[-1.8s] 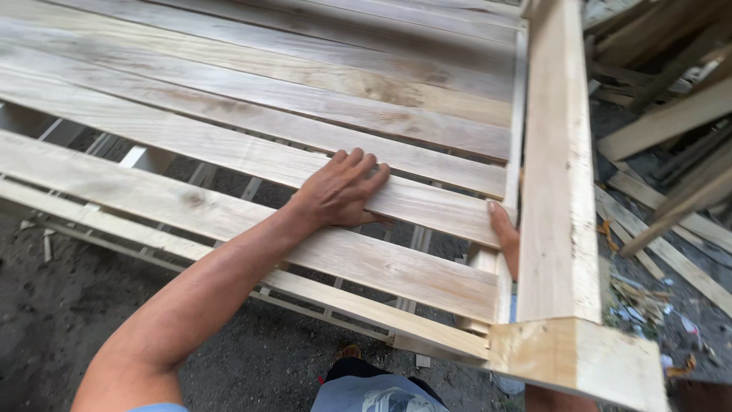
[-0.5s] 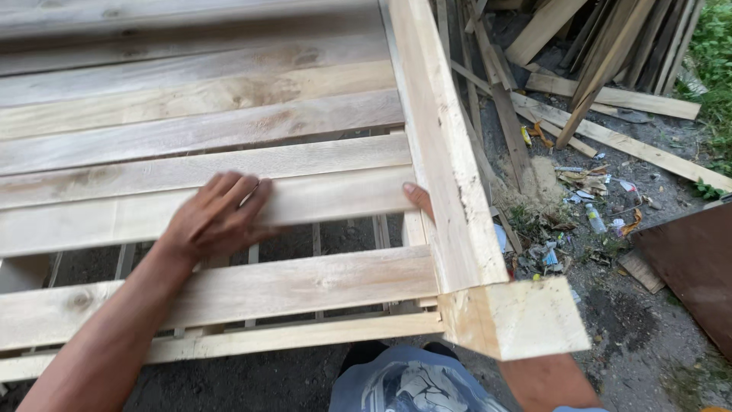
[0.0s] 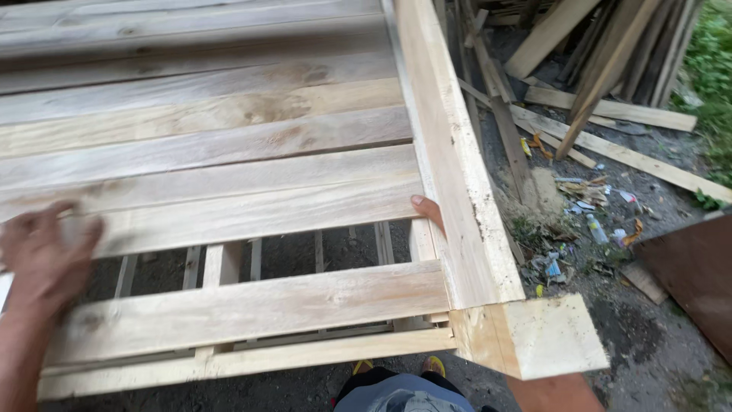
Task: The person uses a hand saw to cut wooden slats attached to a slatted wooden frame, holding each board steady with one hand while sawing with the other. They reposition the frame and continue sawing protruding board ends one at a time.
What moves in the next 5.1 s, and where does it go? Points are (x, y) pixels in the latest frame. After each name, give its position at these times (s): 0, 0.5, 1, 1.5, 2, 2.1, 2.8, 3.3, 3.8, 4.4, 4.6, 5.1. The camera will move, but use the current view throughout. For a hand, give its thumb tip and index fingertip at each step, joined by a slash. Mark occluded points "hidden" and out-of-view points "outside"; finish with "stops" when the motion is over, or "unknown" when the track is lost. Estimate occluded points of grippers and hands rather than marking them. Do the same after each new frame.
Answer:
pale smooth wooden slat: (206, 221) (223, 220) (196, 224) (227, 225) (220, 222) stops
wooden slat with a dark knot: (217, 315) (217, 315) (214, 323) (222, 318) (222, 328) (195, 309) stops
long pale wooden board: hidden hidden hidden hidden hidden hidden hidden hidden (227, 23) (171, 192) (168, 242) (153, 333)
hand saw with yellow wooden handle: hidden hidden hidden hidden hidden hidden hidden (562, 238) (512, 217) (404, 170) (400, 233) (382, 355)
left hand: (109, 220)/(72, 207) (117, 231)/(82, 197) (94, 332)/(65, 315) (444, 372)/(400, 264) (449, 376)/(401, 279) (317, 354)/(285, 279) (47, 209)/(15, 190) unknown
right hand: (425, 208)/(447, 193) (420, 207)/(450, 187) (429, 206)/(449, 190) (426, 203)/(450, 180) (443, 208)/(462, 187) (453, 220)/(472, 200) (492, 234)/(504, 218) (552, 232)/(558, 212) unknown

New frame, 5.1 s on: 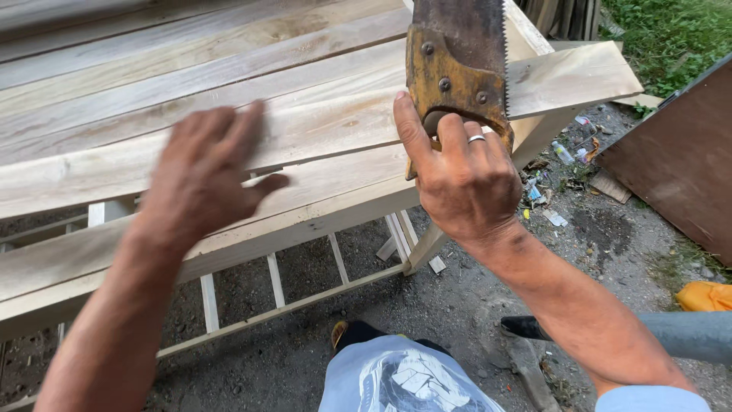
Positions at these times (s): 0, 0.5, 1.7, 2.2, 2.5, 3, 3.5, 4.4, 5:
long pale wooden board: (263, 140) (175, 148) (55, 206) (208, 172) (245, 157) (296, 139) (318, 134) (388, 101) (404, 101)
hand saw with yellow wooden handle: (460, 57) (481, 34) (304, 47) (292, 96) (340, 58) (480, 9) outside (576, 85) (575, 105)
left hand: (290, 185)/(254, 109) (263, 139)/(261, 93) (188, 188)/(162, 156) (206, 211)/(163, 170) (247, 187)/(209, 162) (432, 127)/(398, 91) (484, 114)/(459, 82) (532, 49)/(502, 73) (533, 43)/(504, 66)
right hand: (427, 140)/(407, 98) (445, 101)/(438, 67) (307, 134)/(283, 112) (301, 175)/(283, 143) (349, 132)/(365, 85) (491, 79)/(513, 36) (712, 22)/outside (608, 137)/(604, 114) (605, 166)/(604, 135)

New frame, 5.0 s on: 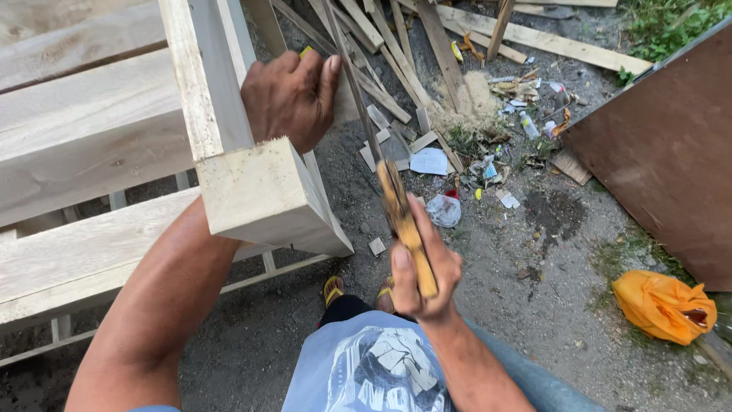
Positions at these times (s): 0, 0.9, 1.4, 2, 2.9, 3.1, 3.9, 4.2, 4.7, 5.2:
long pale wooden board: (109, 166) (98, 163) (95, 163) (80, 164) (81, 167) (82, 164) (76, 168) (67, 174) (66, 172) (81, 174)
hand saw with yellow wooden handle: (381, 162) (383, 196) (392, 216) (344, 71) (349, 93) (389, 237) (377, 205) (347, 98) (359, 147) (371, 185)
left hand: (339, 62)/(317, 86) (330, 64)/(312, 84) (325, 60)/(310, 83) (327, 60)/(312, 83) (327, 61)/(311, 84) (325, 63)/(311, 85) (323, 67)/(306, 91) (325, 71)/(310, 93) (321, 63)/(305, 89) (323, 70)/(308, 94)
right hand: (404, 254)/(417, 205) (407, 263)/(419, 214) (409, 274)/(422, 223) (380, 194)/(389, 151) (388, 215)/(401, 176) (407, 288)/(419, 241) (401, 272)/(415, 224) (377, 206)/(388, 166) (395, 247)/(405, 209) (396, 265)/(409, 227)

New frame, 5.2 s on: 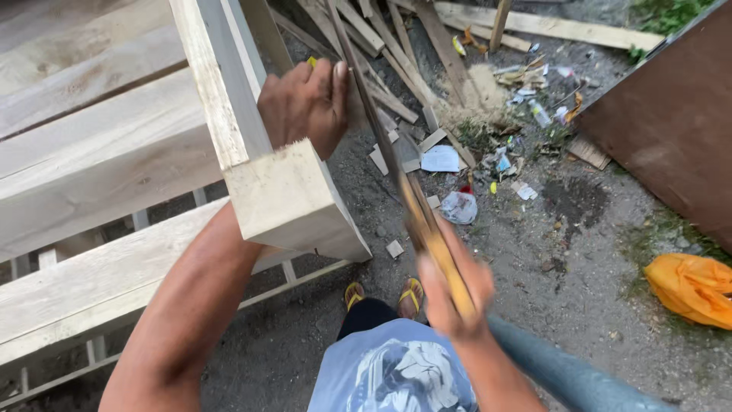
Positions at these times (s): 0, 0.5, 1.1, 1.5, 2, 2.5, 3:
long pale wooden board: (120, 187) (114, 181) (113, 182) (119, 183) (123, 178) (102, 182) (36, 213)
hand saw with yellow wooden handle: (400, 177) (420, 212) (421, 233) (428, 247) (410, 162) (350, 78) (268, 62)
left hand: (345, 66)/(329, 92) (348, 64)/(331, 95) (344, 63)/(332, 91) (343, 64)/(331, 88) (348, 76)/(329, 81) (291, 149)/(250, 94) (241, 172)/(195, 132)
right hand: (433, 257)/(443, 216) (445, 283)/(458, 246) (448, 299)/(461, 256) (452, 308)/(465, 260) (437, 242)/(440, 200) (387, 191)/(403, 136) (329, 284)/(374, 175)

